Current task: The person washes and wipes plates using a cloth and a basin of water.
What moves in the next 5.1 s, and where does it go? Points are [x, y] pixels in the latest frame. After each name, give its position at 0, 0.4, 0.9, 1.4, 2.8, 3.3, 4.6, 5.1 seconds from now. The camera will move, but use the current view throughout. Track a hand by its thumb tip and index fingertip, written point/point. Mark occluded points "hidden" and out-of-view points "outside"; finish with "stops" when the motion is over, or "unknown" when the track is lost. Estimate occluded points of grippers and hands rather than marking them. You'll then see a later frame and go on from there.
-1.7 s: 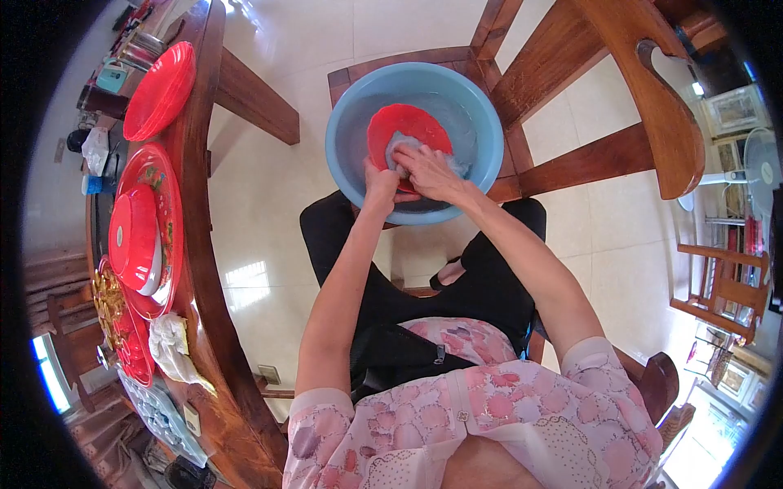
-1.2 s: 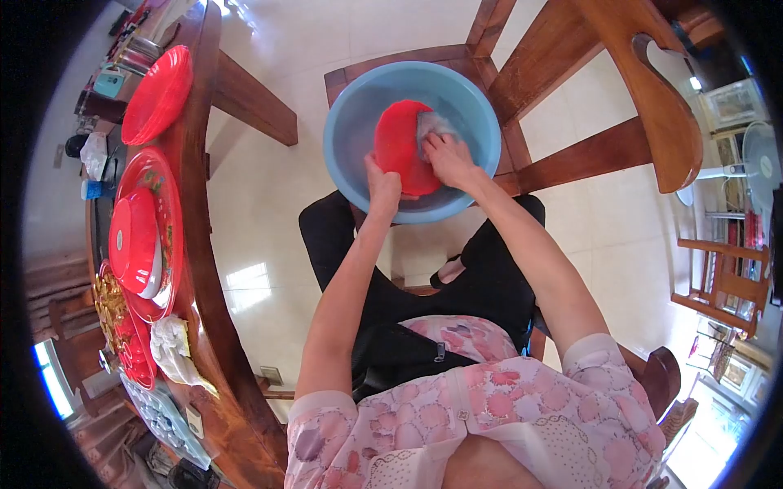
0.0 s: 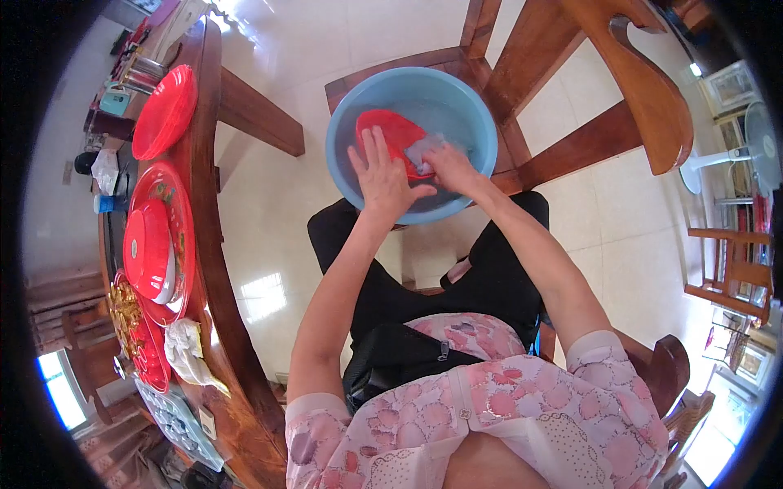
red plastic bowl: [394, 144] [400, 152] [410, 146] [413, 154] [408, 161] [406, 162] [414, 156] [406, 162]
light blue-grey cloth: [425, 153] [442, 136] [450, 132] [406, 125] [406, 135] [408, 131] [425, 125] [402, 125]
left hand: [418, 178]/[394, 155] [412, 179]/[404, 170] [410, 157]/[397, 131] [416, 166]/[408, 134] [416, 173]/[412, 151] [414, 170]/[410, 150] [428, 185]/[423, 168] [418, 176]/[418, 166]
right hand: [435, 172]/[429, 164] [444, 147]/[448, 133] [441, 127]/[446, 124] [399, 144]/[401, 128] [394, 154]/[391, 138] [389, 160]/[389, 138] [406, 109]/[402, 108] [388, 138]/[387, 123]

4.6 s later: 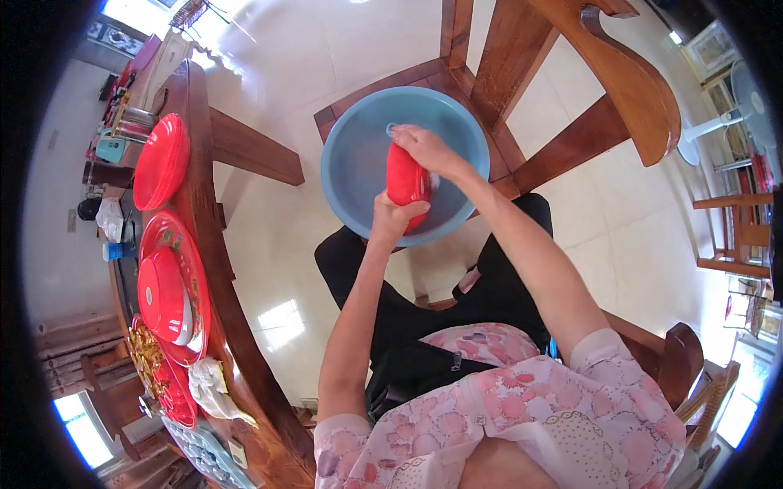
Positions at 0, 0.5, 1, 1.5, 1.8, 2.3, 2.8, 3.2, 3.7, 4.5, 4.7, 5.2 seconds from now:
red plastic bowl: [407, 178] [400, 186] [402, 187] [401, 183] [396, 183] [394, 182] [386, 185] [391, 177] [400, 180] [382, 190] stops
light blue-grey cloth: [414, 147] [391, 150] [399, 150] [404, 142] [392, 158] [424, 168] [427, 170] [439, 157] [400, 135] [395, 155] [416, 166] [390, 172]
left hand: [425, 206]/[418, 190] [414, 198]/[412, 187] [412, 185]/[411, 172] [414, 208]/[412, 181] [403, 201]/[404, 179] [404, 207]/[394, 181] [360, 149]/[364, 149] [392, 176]/[376, 162] [404, 183]/[394, 166] [376, 195]/[365, 175] [375, 192]/[365, 173] [372, 189]/[364, 171]
right hand: [393, 134]/[390, 132] [379, 166]/[376, 150] [392, 166]/[387, 155] [388, 140]/[384, 131] [380, 189]/[375, 173] [410, 138]/[406, 148] [416, 177]/[416, 167] [429, 157]/[427, 146] [397, 155]/[388, 141] [389, 151]/[389, 150] [405, 167]/[410, 162] [377, 191]/[369, 177]

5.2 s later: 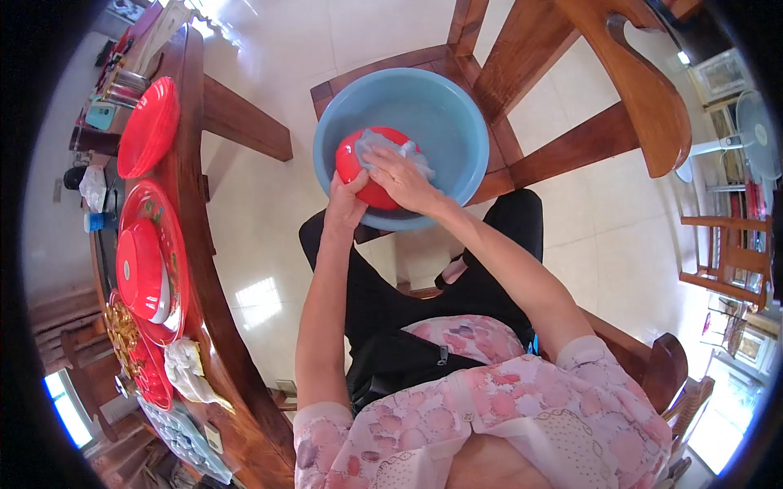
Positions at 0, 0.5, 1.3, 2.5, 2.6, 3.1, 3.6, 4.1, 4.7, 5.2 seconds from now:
red plastic bowl: [377, 167] [371, 165] [368, 164] [397, 159] [402, 162] [402, 163] [399, 167] [383, 164] stops
light blue-grey cloth: [387, 153] [398, 143] [391, 139] [425, 133] [401, 130] [422, 139] [389, 132] [417, 148] [427, 161] [402, 137]
left hand: [367, 169]/[359, 150] [367, 168]/[354, 150] [370, 167]/[355, 148] [406, 167]/[372, 153] [413, 169]/[384, 152] [408, 184]/[380, 174] [408, 185]/[381, 174] [387, 173]/[364, 166] [375, 159]/[362, 160] [367, 158]/[360, 161]
right hand: [372, 172]/[364, 156] [391, 154]/[390, 136] [389, 148]/[384, 132] [430, 129]/[417, 130] [402, 147]/[393, 139] [413, 107]/[405, 111] [388, 144]/[380, 130] [411, 116]/[402, 129] [415, 179]/[412, 165] [398, 145]/[388, 131]

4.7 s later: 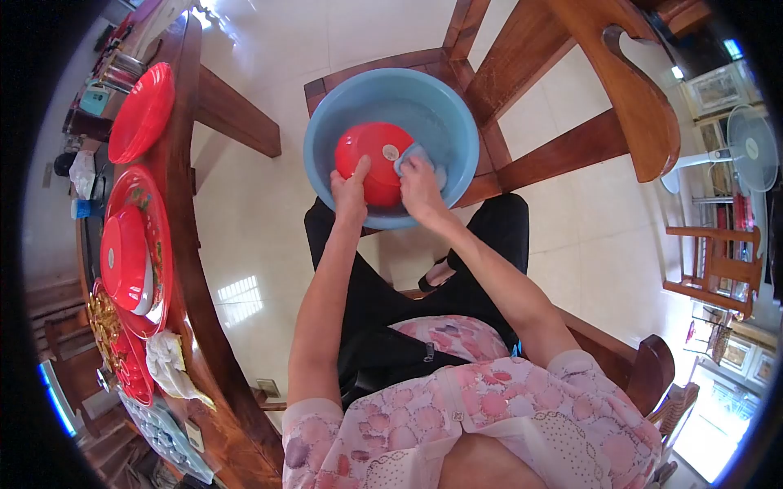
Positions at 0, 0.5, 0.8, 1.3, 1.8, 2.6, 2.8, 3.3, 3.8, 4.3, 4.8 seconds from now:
red plastic bowl: [377, 163] [371, 161] [374, 161] [374, 158] [389, 146] [376, 155] [389, 158] [397, 159] [394, 156] [395, 161] [399, 156]
light blue-grey cloth: [417, 161] [394, 136] [411, 150] [387, 153] [425, 168] [420, 131] [421, 139] [416, 141] [396, 163] [407, 151] [387, 163]
left hand: [366, 156]/[352, 157] [358, 155]/[351, 158] [355, 155]/[350, 159] [355, 154]/[349, 157] [381, 143]/[366, 139] [405, 181]/[410, 175] [410, 197]/[417, 191] [370, 172]/[357, 150] [371, 172]/[358, 156] [372, 178]/[357, 158] [374, 174]/[361, 147]
right hand: [404, 178]/[402, 165] [389, 144]/[379, 129] [408, 161]/[402, 149] [384, 164]/[368, 151] [425, 149]/[425, 142] [425, 108]/[426, 100] [415, 111]/[418, 102] [409, 160]/[399, 135] [384, 186]/[363, 172] [413, 166]/[407, 157] [386, 166]/[367, 151]

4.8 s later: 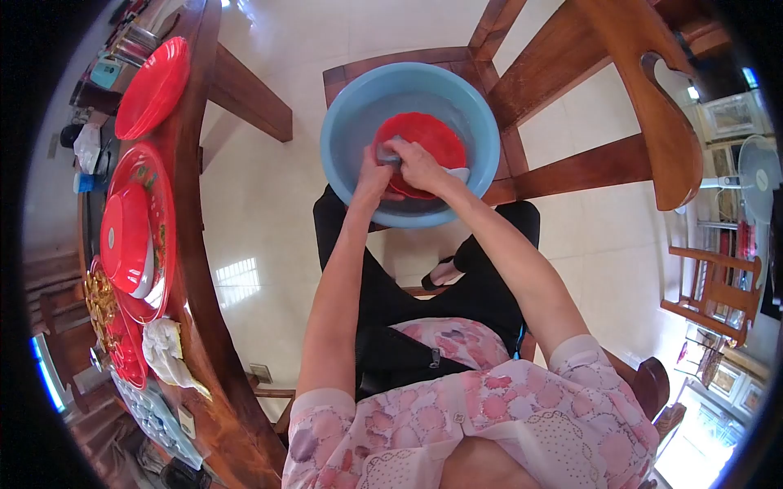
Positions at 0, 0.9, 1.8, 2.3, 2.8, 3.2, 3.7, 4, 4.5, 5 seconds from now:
light blue-grey cloth: [405, 160] [411, 148] [404, 141] [430, 158] [385, 135] [432, 158] [395, 136] [420, 147] stops
left hand: [391, 170]/[380, 141] [392, 168]/[387, 136] [386, 166]/[382, 142] [391, 169]/[381, 138] [382, 157]/[374, 147] [386, 160]/[382, 142] [395, 163]/[382, 142] [381, 162]/[379, 141] [391, 160]/[378, 138] [381, 155]/[376, 139]
right hand: [404, 163]/[386, 146] [400, 133]/[393, 121] [392, 136]/[388, 129] [440, 139]/[445, 126] [377, 152]/[376, 149] [441, 138]/[442, 129] [379, 153]/[376, 149] [408, 124]/[406, 120] [416, 125]/[415, 120] [424, 124]/[416, 109]

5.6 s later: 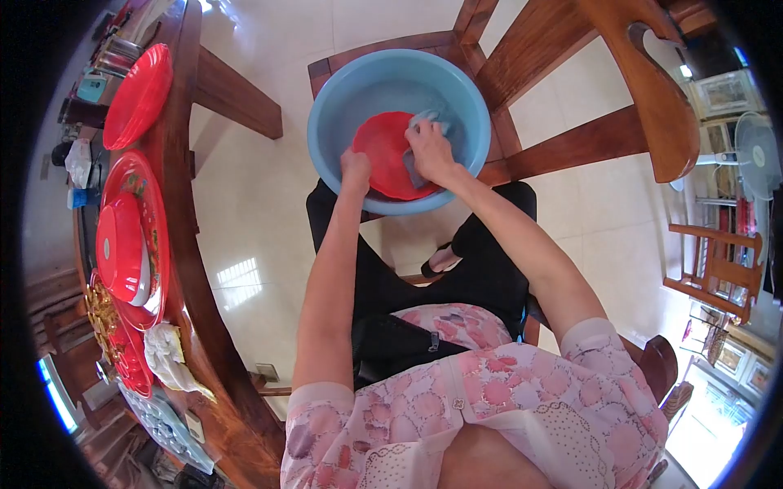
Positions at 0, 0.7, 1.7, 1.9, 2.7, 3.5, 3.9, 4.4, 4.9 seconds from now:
red plastic bowl: [396, 155] [403, 153] [402, 142] [402, 142] [400, 138] [408, 144] stops
light blue-grey cloth: [423, 139] [383, 153] [400, 139] [412, 138] [394, 129] [411, 123] [406, 159] [401, 119] [424, 119]
left hand: [363, 153]/[366, 139] [349, 131]/[362, 139] [352, 130]/[364, 132] [357, 129]/[363, 133] [356, 130]/[362, 130] [369, 125]/[368, 132] [360, 127]/[363, 133] [355, 133]/[361, 140] [362, 136]/[373, 141]
right hand: [415, 148]/[411, 137] [380, 169]/[374, 157] [385, 169]/[377, 157] [421, 172]/[408, 161] [375, 146]/[369, 141] [423, 141]/[418, 134] [407, 183]/[401, 179] [399, 137]/[395, 130] [416, 134]/[411, 118]

